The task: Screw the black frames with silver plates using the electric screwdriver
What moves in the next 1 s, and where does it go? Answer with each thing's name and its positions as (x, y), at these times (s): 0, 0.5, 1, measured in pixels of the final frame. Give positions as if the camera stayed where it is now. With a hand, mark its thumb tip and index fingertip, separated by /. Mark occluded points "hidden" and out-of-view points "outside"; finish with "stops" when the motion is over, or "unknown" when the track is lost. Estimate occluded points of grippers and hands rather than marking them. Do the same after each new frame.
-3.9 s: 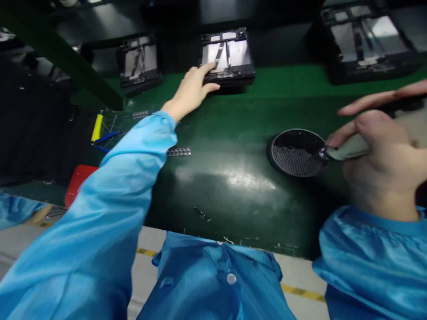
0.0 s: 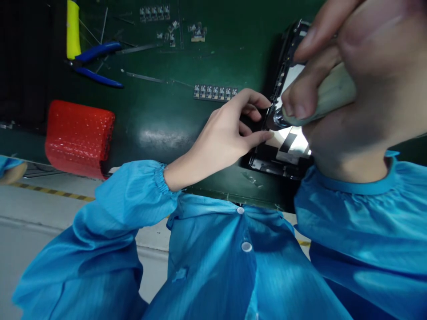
black frame with silver plates: (294, 111) (308, 130) (327, 113)
left hand: (264, 135)/(266, 113) (270, 134)/(258, 110) (281, 138)/(265, 113)

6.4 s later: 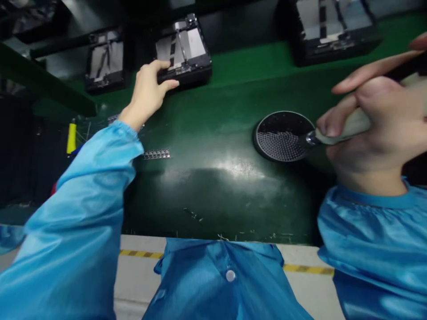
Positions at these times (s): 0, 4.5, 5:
grey electric screwdriver: (380, 111) hidden (171, 163)
black frame with silver plates: (181, 51) (201, 164) (204, 164)
left hand: (174, 88)/(169, 66) (196, 180)/(185, 162) (199, 178)/(188, 157)

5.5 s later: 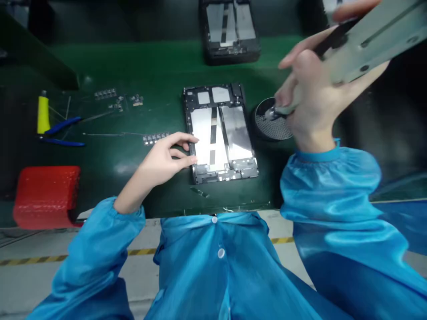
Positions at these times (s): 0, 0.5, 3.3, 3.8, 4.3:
grey electric screwdriver: (354, 55) (335, 70) hidden hidden (359, 62)
black frame with silver plates: (220, 133) (221, 132) (194, 85) (80, 22) (80, 22)
black frame with silver plates: (230, 25) (230, 25) (230, 25) (176, 35) (216, 100)
left hand: (200, 161)/(197, 142) (202, 160)/(198, 145) (137, 87)/(135, 72) (153, 54)/(136, 17) (197, 138)/(197, 110)
right hand: (298, 53)/(327, 21) (302, 60)/(319, 38) unknown

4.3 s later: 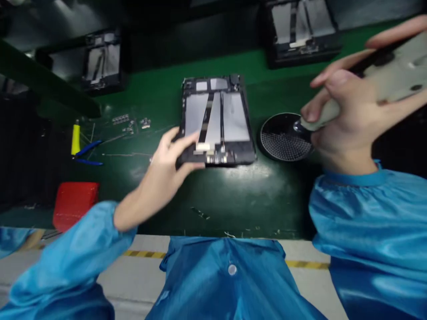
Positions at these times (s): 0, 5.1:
black frame with silver plates: (218, 120) (225, 156)
left hand: (197, 159)/(198, 132) (199, 181)/(194, 167)

